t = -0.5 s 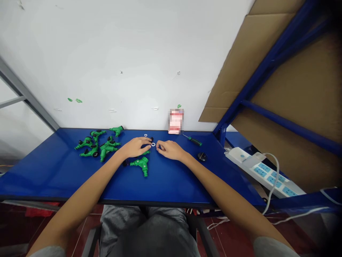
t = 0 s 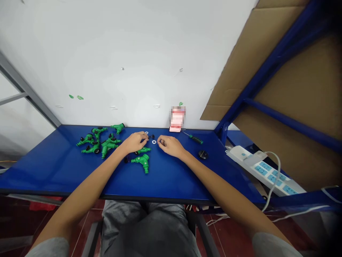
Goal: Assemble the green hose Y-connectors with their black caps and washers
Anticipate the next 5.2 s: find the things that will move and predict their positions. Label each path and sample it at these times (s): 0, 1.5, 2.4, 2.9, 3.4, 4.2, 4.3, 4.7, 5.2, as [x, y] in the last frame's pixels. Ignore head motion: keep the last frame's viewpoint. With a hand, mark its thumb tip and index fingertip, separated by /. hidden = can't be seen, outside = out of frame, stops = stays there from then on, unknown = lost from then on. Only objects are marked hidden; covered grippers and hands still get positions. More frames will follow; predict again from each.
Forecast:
green hose Y-connector: [143, 161] [144, 161] [155, 149] [168, 147] [167, 149] [166, 153] stops
green hose Y-connector: [143, 151] [143, 151] [146, 147] [154, 149] stops
green and black screwdriver: [196, 139] [196, 139] [196, 139] [196, 139] [196, 139] [208, 131] [211, 124] [166, 137] [141, 123]
left hand: [146, 140]/[149, 143] [142, 159]/[147, 146] [142, 143]/[144, 140] [150, 149]/[150, 145] [145, 138]/[146, 139] [144, 137]/[148, 137] [145, 137]/[148, 137] [158, 145]/[161, 135] [144, 123]/[142, 122]
right hand: [160, 144]/[159, 144] [159, 146]/[157, 145] [153, 152]/[154, 142] [170, 147]/[163, 142] [154, 149]/[152, 146] [205, 134]/[211, 136] [207, 125]/[212, 126] [158, 134]/[165, 141] [155, 136]/[151, 133]

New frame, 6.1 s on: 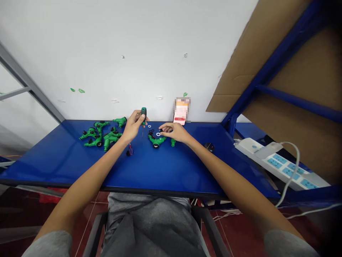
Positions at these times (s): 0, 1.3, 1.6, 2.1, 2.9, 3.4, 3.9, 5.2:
green and black screwdriver: [144, 114] [151, 131] [151, 131] [148, 130] [146, 128] [146, 129] [146, 127] [152, 134]
small black cap: [161, 131] [160, 125] [158, 127] [156, 127] [155, 128] [156, 128] [157, 129] [158, 139]
left hand: [146, 115]/[146, 115] [160, 130]/[160, 124] [157, 131]/[159, 126] [157, 131]/[156, 127] [157, 131]/[156, 126] [158, 132]/[157, 126] [158, 133]/[157, 127] [157, 140]/[156, 138]
right hand: [160, 134]/[160, 131] [161, 126]/[159, 127] [158, 128]/[156, 129] [157, 127]/[155, 132] [157, 128]/[154, 132] [157, 130]/[155, 133] [158, 130]/[160, 132] [160, 140]/[159, 141]

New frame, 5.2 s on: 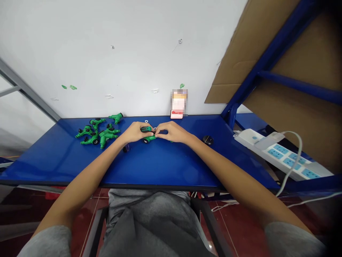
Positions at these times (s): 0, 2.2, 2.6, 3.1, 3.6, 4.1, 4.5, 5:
right hand: [156, 135]/[156, 136] [160, 141]/[159, 144] [158, 140]/[157, 142] [157, 140]/[157, 142] [157, 140]/[157, 142] [158, 140]/[158, 142] [160, 134]/[160, 137] [156, 131]/[158, 139]

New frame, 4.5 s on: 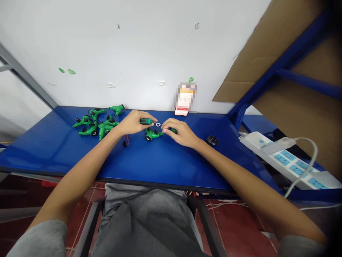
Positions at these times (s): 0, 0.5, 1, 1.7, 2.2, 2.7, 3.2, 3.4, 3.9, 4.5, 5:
green hose Y-connector: [152, 135] [152, 135] [152, 135] [152, 135] [152, 137] [152, 136] [152, 137] [152, 136] [149, 142] stops
green and black screwdriver: [146, 121] [152, 127] [153, 127] [149, 126] [151, 131] [150, 127] [149, 130] [145, 115] [150, 109] [151, 111] [152, 112]
left hand: [155, 125]/[159, 123] [162, 132]/[162, 128] [156, 128]/[161, 126] [159, 130]/[158, 131] [145, 130]/[160, 133] [150, 129]/[160, 131] [152, 132]/[157, 134] [154, 119]/[154, 116] [154, 104]/[155, 112] [154, 106]/[156, 114] [156, 110]/[157, 116]
right hand: [163, 131]/[163, 134] [160, 127]/[160, 135] [165, 128]/[161, 133] [158, 138]/[156, 135] [158, 138]/[156, 134] [158, 138]/[156, 135] [158, 138]/[156, 136] [158, 138]/[156, 136] [156, 144]/[156, 142] stops

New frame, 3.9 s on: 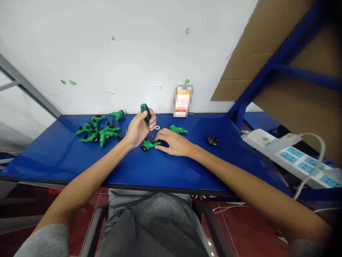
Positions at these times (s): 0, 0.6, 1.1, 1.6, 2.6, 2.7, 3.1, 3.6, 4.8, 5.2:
green and black screwdriver: [146, 114] [147, 115] [148, 116] [150, 116] [151, 116] stops
left hand: [149, 108]/[152, 115] [150, 110]/[153, 117] [151, 114]/[154, 120] [158, 120]/[160, 108] [160, 119]/[159, 114] [159, 116]/[162, 112] [160, 117]/[166, 113] stops

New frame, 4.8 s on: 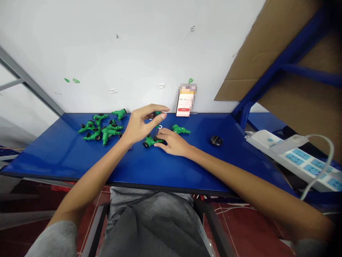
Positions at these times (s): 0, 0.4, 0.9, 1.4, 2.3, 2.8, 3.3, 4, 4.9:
green and black screwdriver: [158, 116] [157, 116] [158, 116] [158, 115] [160, 116] [159, 117] [160, 117] [157, 116] [131, 99]
left hand: [166, 115]/[170, 111] [166, 116]/[170, 110] [168, 116]/[168, 113] [167, 117]/[169, 107] [169, 116]/[172, 110] [168, 116]/[173, 113] [167, 117]/[172, 111] [168, 118]/[172, 110] [140, 100]/[139, 88]

